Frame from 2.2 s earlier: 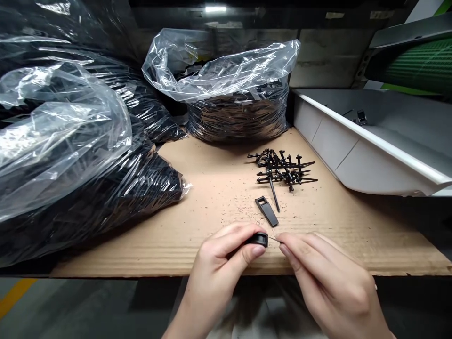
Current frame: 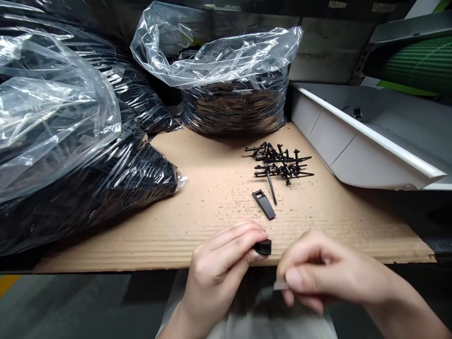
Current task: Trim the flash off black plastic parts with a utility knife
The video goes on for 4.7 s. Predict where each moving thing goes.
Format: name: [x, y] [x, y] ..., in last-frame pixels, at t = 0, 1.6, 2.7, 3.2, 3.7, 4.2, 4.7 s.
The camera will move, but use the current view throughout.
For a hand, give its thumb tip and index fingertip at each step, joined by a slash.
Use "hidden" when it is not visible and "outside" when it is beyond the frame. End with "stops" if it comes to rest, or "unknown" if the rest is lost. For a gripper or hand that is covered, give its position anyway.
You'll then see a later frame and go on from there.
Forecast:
black plastic clip part: [264, 204] [264, 204] [248, 226] [250, 228] [250, 229] [252, 230] [252, 234]
utility knife: [282, 284] [305, 224] [271, 225] [263, 227] [262, 227] [269, 209] [284, 219]
right hand: [280, 276]/[288, 310] [297, 232]/[284, 219] [277, 233]/[265, 232] [272, 232]/[263, 237] [272, 233]/[269, 247] [274, 212]/[269, 219] [282, 228]/[271, 216]

